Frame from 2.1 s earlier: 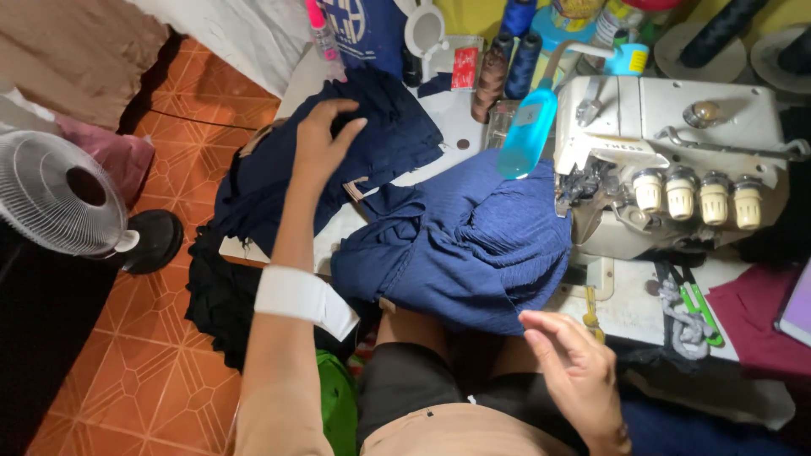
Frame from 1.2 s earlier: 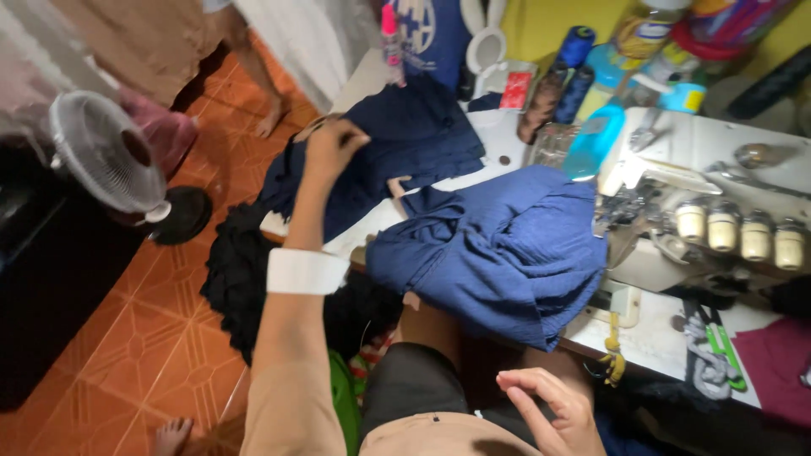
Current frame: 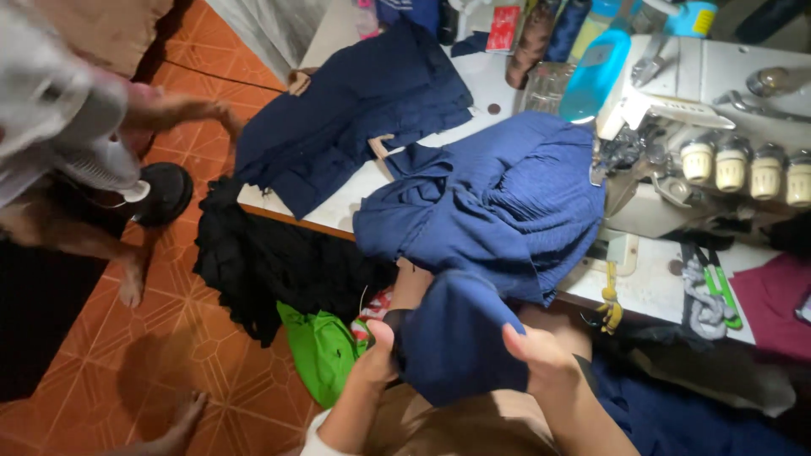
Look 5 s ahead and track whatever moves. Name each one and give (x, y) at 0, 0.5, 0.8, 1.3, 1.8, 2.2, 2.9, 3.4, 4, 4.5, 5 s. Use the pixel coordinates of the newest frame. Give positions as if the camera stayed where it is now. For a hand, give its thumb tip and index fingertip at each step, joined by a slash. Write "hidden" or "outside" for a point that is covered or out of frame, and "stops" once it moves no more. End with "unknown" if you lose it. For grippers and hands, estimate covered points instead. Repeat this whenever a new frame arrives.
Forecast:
navy fabric waistband piece: (459, 336) (501, 324) (560, 251) (513, 282) (455, 322) (472, 320) (480, 295) (493, 299) (491, 352) (538, 398) (513, 375)
white elastic band loop: (323, 437) (344, 422) (358, 356) (485, 339) (502, 326) (489, 316) (508, 302) (497, 276) (457, 306) (474, 346) hidden
left hand: (387, 320)/(436, 304) (473, 306)/(487, 283) (560, 200)/(573, 214) (527, 266)/(552, 235) (480, 332)/(505, 317) (470, 318)/(483, 313) (455, 305)/(462, 295) (469, 337)/(502, 325) (436, 298)/(456, 283) (498, 373)/(494, 369) (475, 368)/(465, 364)
right hand: (505, 321)/(469, 305) (562, 347)/(536, 314) (474, 377)/(465, 364) (513, 339)/(493, 314) (521, 330)/(534, 295) (551, 346)/(489, 324) (527, 297)/(531, 299) (505, 332)/(504, 342) (514, 359)/(516, 384) (550, 383)/(557, 398) (538, 355)/(525, 349)

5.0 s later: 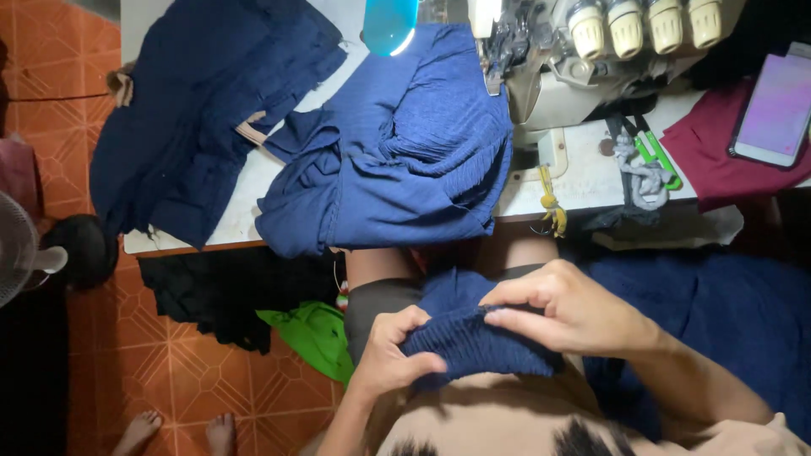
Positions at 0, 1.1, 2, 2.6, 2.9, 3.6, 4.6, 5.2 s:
blue crinkled garment: (395, 155) (377, 205) (365, 208) (401, 201) (404, 181) (403, 152) (356, 204) (367, 191)
navy fabric waistband piece: (475, 339) (460, 138) (461, 149) (474, 119) (471, 80) (440, 77) (433, 82) (434, 85)
white elastic band loop: hidden hidden hidden outside outside (344, 135) (413, 110) (409, 107)
left hand: (440, 339)/(429, 339) (495, 50)/(465, 48) (489, 87)/(467, 69) (505, 142)/(478, 23) (498, 108)/outside (402, 189)/(374, 187) (425, 316)/(432, 294) (443, 282)/(422, 242)
right hand: (487, 321)/(475, 316) (505, 155)/(511, 164) (493, 183)/(493, 182) (507, 152)/(506, 170) (503, 121)/(523, 160) (478, 159)/(493, 182) (481, 206)/(443, 196) (436, 230)/(440, 214)

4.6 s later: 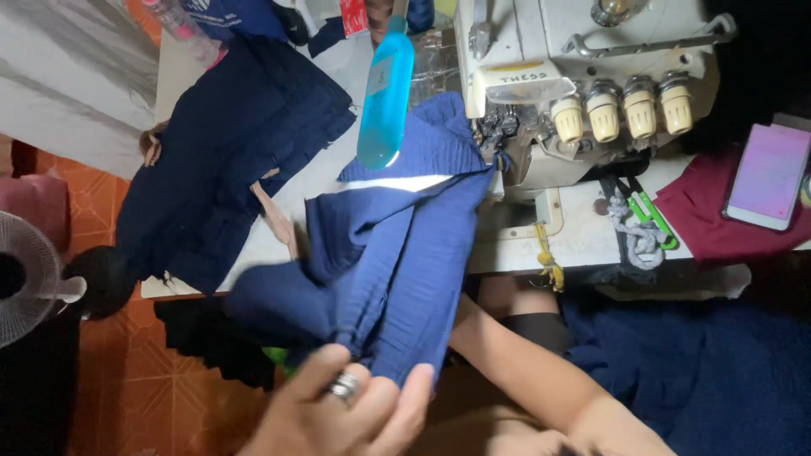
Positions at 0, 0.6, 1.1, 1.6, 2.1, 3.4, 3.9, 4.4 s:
blue crinkled garment: (355, 260) (367, 243) (365, 240) (368, 239) (397, 252) (410, 235) (363, 214) (383, 222)
navy fabric waistband piece: (424, 158) (428, 154) (425, 152) (428, 150) (438, 150) (433, 148) (425, 134) (434, 140)
white elastic band loop: (405, 182) (406, 173) (404, 172) (406, 172) (412, 176) (403, 178) (397, 161) (403, 167)
left hand: (408, 385)/(416, 363) (434, 339)/(415, 300) (429, 321)/(413, 295) (432, 316)/(420, 289) (491, 356)/(476, 344) (514, 384)/(518, 374) (328, 279)/(321, 271) (370, 132)/(375, 104)
right hand: (472, 266)/(437, 253) (430, 287)/(434, 270) (454, 304)/(451, 282) (464, 310)/(458, 286) (475, 328)/(473, 316) (496, 314)/(487, 306) (447, 282)/(459, 297) (458, 315)/(453, 318)

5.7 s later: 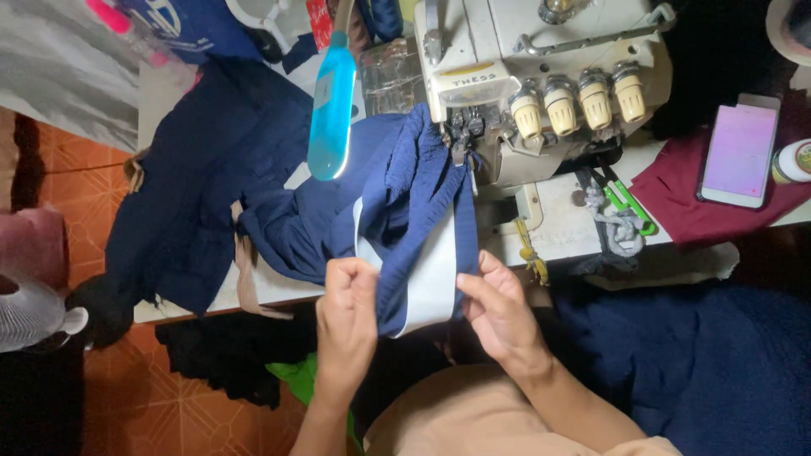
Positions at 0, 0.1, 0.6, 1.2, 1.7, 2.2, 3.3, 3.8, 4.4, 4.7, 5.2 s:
blue crinkled garment: (332, 215) (333, 212) (343, 214) (343, 213) (338, 213) (342, 220) (340, 240) (355, 263) (345, 235) (374, 231) (382, 256)
navy fabric waistband piece: (418, 222) (425, 218) (431, 231) (435, 225) (418, 218) (428, 225) (416, 172) (431, 191) (402, 149) (407, 154) (375, 172)
white elastic band loop: (433, 279) (434, 278) (373, 254) (379, 250) (350, 234) (368, 250) (370, 231) (430, 245) (364, 189) (352, 174) (361, 208)
left hand: (375, 281)/(369, 274) (413, 302)/(385, 265) (457, 305)/(439, 310) (455, 318)/(454, 303) (373, 282)/(375, 285) (443, 313)/(438, 320) (462, 204)/(462, 205) (367, 121)/(367, 114) (427, 290)/(430, 260) (397, 267)/(366, 265) (379, 310)/(369, 308)
right hand: (457, 277)/(456, 263) (455, 278)/(452, 262) (443, 312)/(439, 290) (449, 327)/(438, 309) (461, 269)/(461, 258) (455, 318)/(451, 319) (472, 238)/(476, 225) (476, 212)/(470, 204) (457, 259)/(445, 254) (466, 284)/(460, 278) (463, 279)/(456, 272)

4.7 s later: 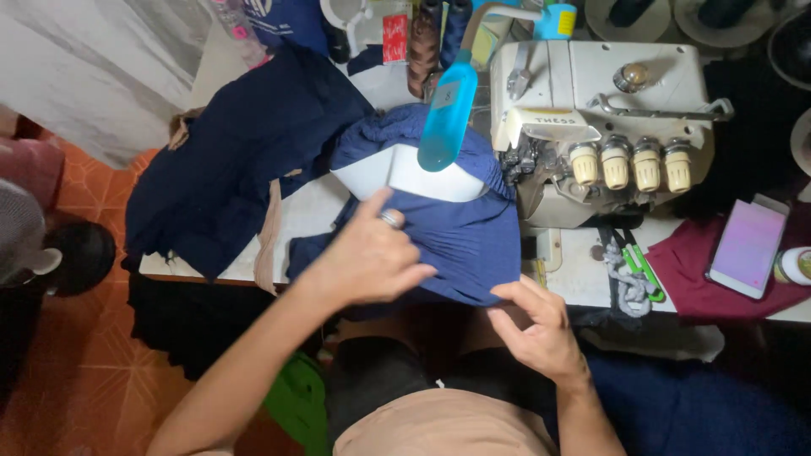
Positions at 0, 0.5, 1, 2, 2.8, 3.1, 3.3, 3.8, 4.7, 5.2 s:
blue crinkled garment: (418, 234) (419, 260) (399, 250) (418, 224) (418, 209) (412, 216) (410, 219) (413, 229) stops
navy fabric waistband piece: (469, 171) (433, 181) (417, 169) (454, 201) (467, 289) (490, 280) (483, 281) (497, 276) (459, 275) (477, 278)
white elastic band loop: (412, 177) (411, 210) (402, 198) (422, 234) (453, 244) (459, 264) (441, 270) (456, 292) (471, 314) hidden
left hand: (436, 273)/(402, 265) (410, 310)/(397, 307) (369, 303)/(378, 295) (489, 377)/(467, 366) (415, 307)/(410, 301) (429, 306)/(425, 278) (408, 315)/(402, 317) (413, 339)/(415, 347) (433, 361)/(394, 352) (478, 390)/(470, 378)
right hand: (493, 306)/(489, 298) (489, 301)/(484, 292) (517, 302)/(505, 265) (461, 337)/(471, 355) (484, 266)/(446, 260) (479, 305)/(467, 292) (480, 305)/(463, 290) (488, 317)/(469, 302) (463, 349)/(452, 334) (458, 363)/(455, 330)

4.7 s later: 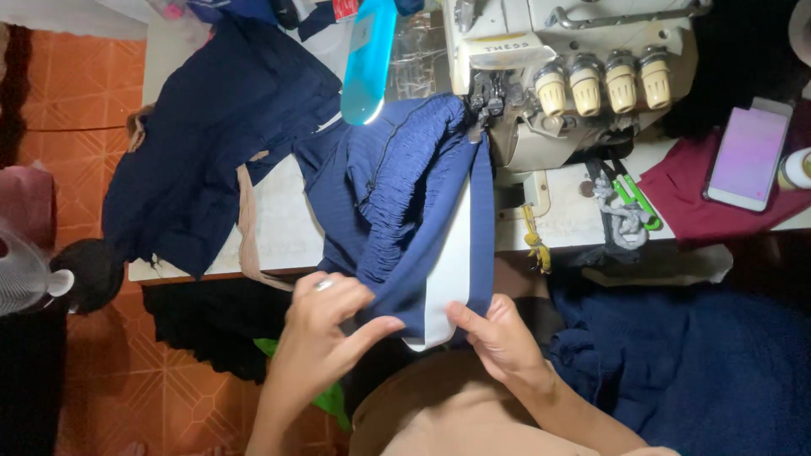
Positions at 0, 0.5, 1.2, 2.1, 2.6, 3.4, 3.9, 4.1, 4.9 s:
blue crinkled garment: (374, 196) (374, 192) (374, 194) (375, 187) (378, 187) (363, 160) (391, 181) (369, 212) (360, 221)
navy fabric waistband piece: (431, 234) (448, 235) (449, 232) (445, 226) (457, 205) (447, 135) (438, 151) (440, 203) (391, 141)
white elastic band loop: (447, 272) hidden hidden hidden hidden hidden hidden hidden (385, 181)
left hand: (408, 326)/(368, 323) (458, 348)/(449, 337) (450, 355)/(453, 347) (447, 350)/(440, 354) (476, 314)/(470, 316) (493, 201)/(489, 202) (439, 205)/(413, 108) (419, 333)/(374, 320) (457, 235)/(446, 249)
right hand: (447, 308)/(437, 295) (442, 324)/(437, 291) (468, 355)/(443, 351) (455, 328)/(451, 320) (472, 318)/(473, 277) (477, 219)/(478, 203) (473, 208)/(480, 192) (463, 222)/(459, 193) (493, 215)/(434, 216)

